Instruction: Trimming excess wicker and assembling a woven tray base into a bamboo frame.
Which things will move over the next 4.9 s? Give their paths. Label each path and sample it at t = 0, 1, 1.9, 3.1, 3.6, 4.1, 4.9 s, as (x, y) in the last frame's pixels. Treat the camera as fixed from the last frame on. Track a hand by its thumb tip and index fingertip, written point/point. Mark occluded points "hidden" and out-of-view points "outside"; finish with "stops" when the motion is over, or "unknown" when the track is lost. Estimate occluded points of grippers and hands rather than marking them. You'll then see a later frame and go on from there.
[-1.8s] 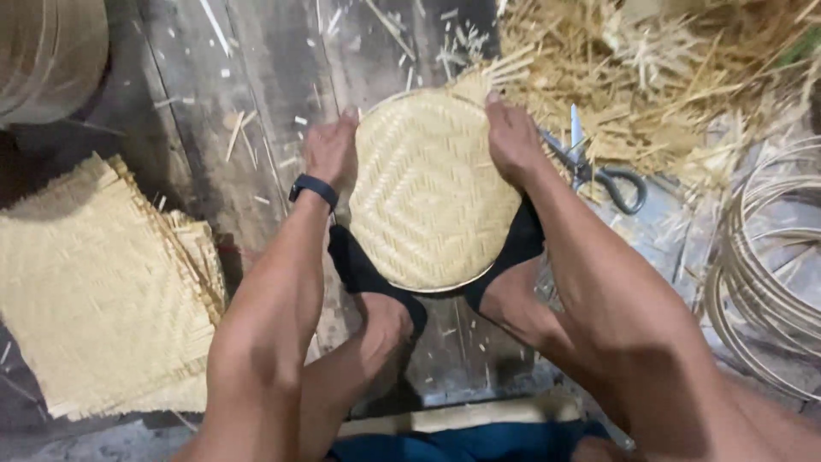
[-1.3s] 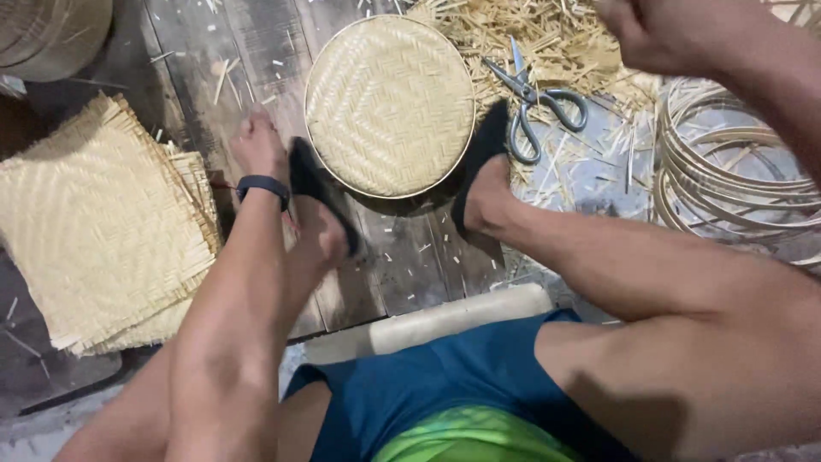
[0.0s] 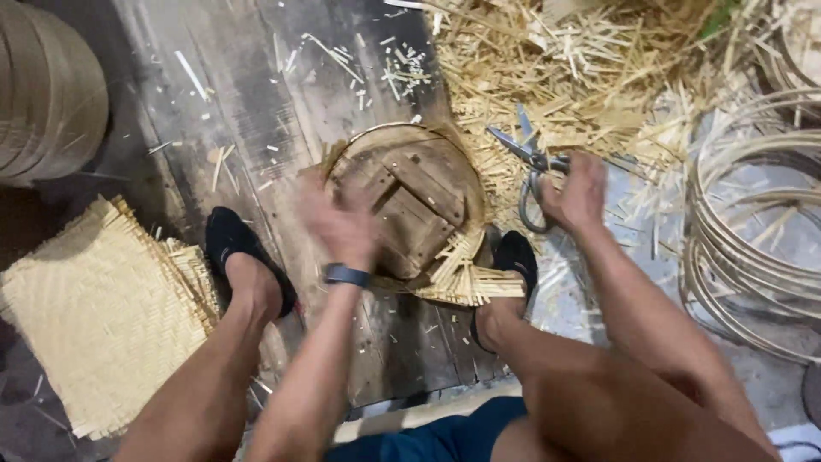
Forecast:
round woven bamboo tray: (404, 209) (406, 192) (414, 203) (407, 207) (416, 211) (419, 213) (410, 207)
round wooden mold with handle: (404, 209) (406, 191) (414, 204) (408, 206) (417, 213) (421, 214) (410, 209)
gray-handled scissors: (539, 162) (500, 164) (517, 162) (513, 162) (494, 159) (502, 156) (487, 152)
left hand: (356, 184)/(316, 169) (452, 167)/(380, 170) (472, 234)/(424, 180) (459, 193)/(389, 164) (467, 237)/(432, 170) (452, 266)/(458, 192) (469, 237)/(427, 188)
right hand: (545, 179)/(572, 152) (511, 186)/(524, 173) (519, 181)/(545, 158) (519, 179)/(539, 157) (494, 175)/(525, 156) (529, 173)/(536, 158) (491, 168)/(514, 142)

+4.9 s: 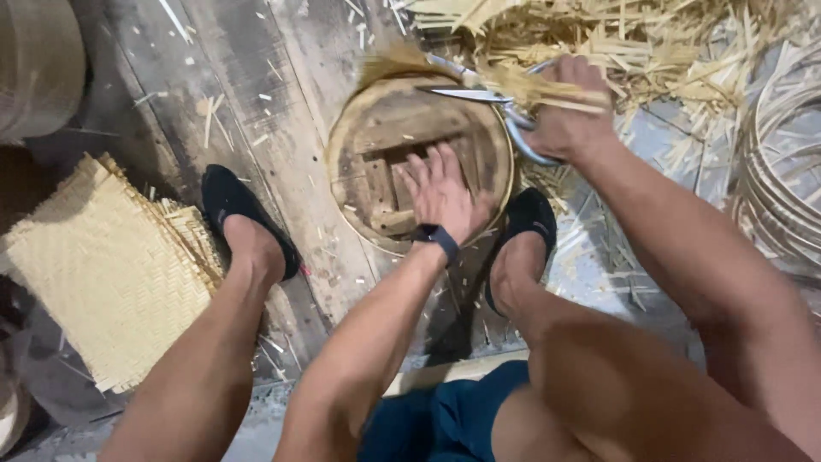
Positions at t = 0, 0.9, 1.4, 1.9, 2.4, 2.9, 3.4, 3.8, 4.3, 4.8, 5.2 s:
round woven bamboo tray: (421, 164) (416, 169) (426, 174) (418, 180) (422, 188) (422, 178) (421, 169) (409, 138) (375, 141) (338, 139) outside
round wooden mold with handle: (421, 167) (416, 169) (426, 177) (418, 184) (426, 195) (420, 182) (419, 171) (408, 141) (357, 146) (448, 169) (488, 159)
gray-handled scissors: (508, 99) (511, 99) (515, 101) (613, 69) (598, 85) stops
left hand: (487, 196)/(439, 142) (416, 245)/(446, 185) (427, 235)/(448, 209) (437, 159)/(424, 159) (467, 111)/(441, 105) (345, 148)/(341, 152) (351, 221)/(356, 231) (387, 220)/(384, 229) (354, 213)/(336, 200) (304, 207)/(300, 198) (249, 106)/(250, 102)
right hand: (513, 116)/(543, 83) (520, 118)/(557, 113) (535, 115)/(552, 97) (617, 106)/(658, 74) (499, 172)/(509, 174) (501, 204)/(513, 203) (504, 185)/(511, 180) (494, 172)/(502, 170) (448, 123)/(451, 103) (565, 139)/(544, 150) (620, 146)/(576, 113)

